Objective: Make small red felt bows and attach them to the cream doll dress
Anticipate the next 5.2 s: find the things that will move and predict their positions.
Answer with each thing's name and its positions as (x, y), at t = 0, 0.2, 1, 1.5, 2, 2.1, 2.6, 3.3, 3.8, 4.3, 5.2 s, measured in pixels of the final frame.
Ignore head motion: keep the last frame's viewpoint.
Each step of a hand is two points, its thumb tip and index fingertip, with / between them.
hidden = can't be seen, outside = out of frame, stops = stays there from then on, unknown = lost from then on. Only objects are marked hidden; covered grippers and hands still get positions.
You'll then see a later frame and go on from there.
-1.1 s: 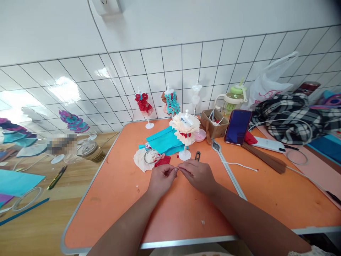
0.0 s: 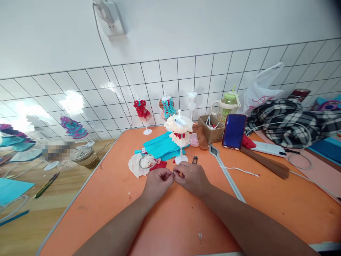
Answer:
thin white tape strip: (174, 173) (174, 173) (173, 174) (171, 173) (170, 172) (172, 172) (175, 178) (177, 171) (191, 156) (218, 105) hidden
left hand: (173, 177)/(174, 181) (173, 177)/(174, 181) (174, 176)/(174, 181) (173, 178)/(172, 179) (174, 176)/(172, 180) (174, 176)/(172, 180) (173, 180)/(173, 185) (173, 180)/(175, 181) (157, 164)/(156, 171) (158, 165)/(159, 173) (166, 170)/(167, 175)
right hand: (178, 172)/(176, 174) (178, 174)/(176, 175) (175, 174)/(174, 173) (177, 170)/(175, 169) (177, 173)/(173, 171) (177, 173)/(174, 172) (178, 178)/(177, 178) (180, 170)/(181, 171) (199, 156)/(197, 157) (224, 111)/(223, 113) (172, 174)/(168, 168)

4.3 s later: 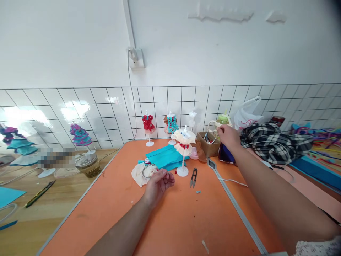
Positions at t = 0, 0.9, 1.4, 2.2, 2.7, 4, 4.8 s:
left hand: (166, 170)/(167, 178) (174, 174)/(175, 179) (178, 177)/(178, 183) (177, 176)/(179, 183) (179, 180)/(179, 175) (184, 186)/(186, 183) (164, 173)/(165, 173)
right hand: (219, 129)/(219, 130) (179, 178)/(174, 175) (182, 176)/(181, 177) (181, 178)/(179, 179) (182, 179)/(181, 180) (199, 173)/(197, 172) (200, 169)/(198, 169)

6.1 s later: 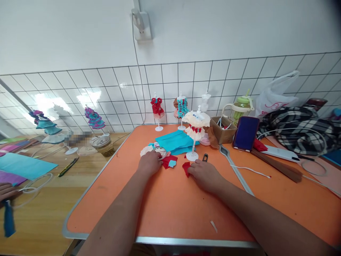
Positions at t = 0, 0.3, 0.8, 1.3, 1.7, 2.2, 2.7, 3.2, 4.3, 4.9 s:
small red felt piece: (186, 169) (190, 176) (190, 175) (190, 175) (189, 170) (188, 167) (190, 169) (188, 167) (189, 164) (189, 164)
left hand: (162, 161)/(161, 159) (162, 160)/(160, 159) (161, 158)/(163, 157) (168, 161)/(169, 156) (189, 178)/(192, 170) (183, 166)/(185, 164) (185, 168)/(188, 168) (187, 172)/(189, 172) (190, 175)/(189, 175) (190, 173)/(189, 175)
right hand: (192, 173)/(191, 176) (185, 176)/(180, 167) (172, 165)/(170, 163) (192, 169)/(194, 170) (198, 176)/(191, 175) (193, 176)/(190, 177) (195, 168)/(192, 168) (195, 174)/(192, 175) stops

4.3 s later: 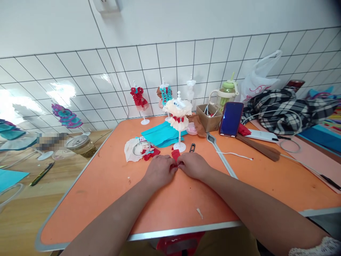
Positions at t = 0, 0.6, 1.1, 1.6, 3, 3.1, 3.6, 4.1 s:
small red felt piece: (175, 156) (175, 157) (174, 157) (174, 158) (176, 159) (177, 159) (177, 161) (177, 163)

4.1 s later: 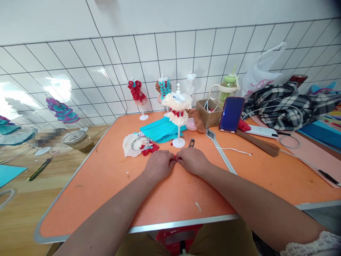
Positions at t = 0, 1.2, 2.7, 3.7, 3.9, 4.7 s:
small red felt piece: (176, 159) (176, 159) (176, 160) (172, 153) (172, 152) (174, 149)
left hand: (173, 161)/(173, 163) (174, 160)/(174, 163) (175, 161)/(174, 161) (168, 154)/(168, 156) (168, 155)/(169, 157) (171, 152)/(172, 155)
right hand: (179, 159)/(179, 161) (179, 160)/(179, 161) (179, 158)/(180, 160) (196, 148)/(194, 149) (194, 148)/(191, 149) (180, 155)/(180, 151)

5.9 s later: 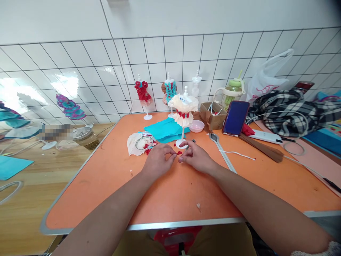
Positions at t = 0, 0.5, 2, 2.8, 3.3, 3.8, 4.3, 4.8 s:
small red felt piece: (179, 153) (181, 157) (185, 165) (181, 163) (177, 147) (180, 147) (182, 152) (181, 154)
left hand: (175, 154)/(176, 156) (177, 158)/(180, 160) (175, 160)/(185, 162) (179, 164)/(180, 166) (177, 149)/(178, 150) (177, 149)/(177, 151) (180, 154)/(181, 157) (180, 161)/(180, 164)
right hand: (180, 160)/(180, 149) (179, 162)/(178, 154) (183, 160)/(182, 159) (184, 161)/(183, 162) (183, 152)/(179, 151) (179, 153)/(180, 151) (181, 156)/(181, 154) (181, 160)/(179, 155)

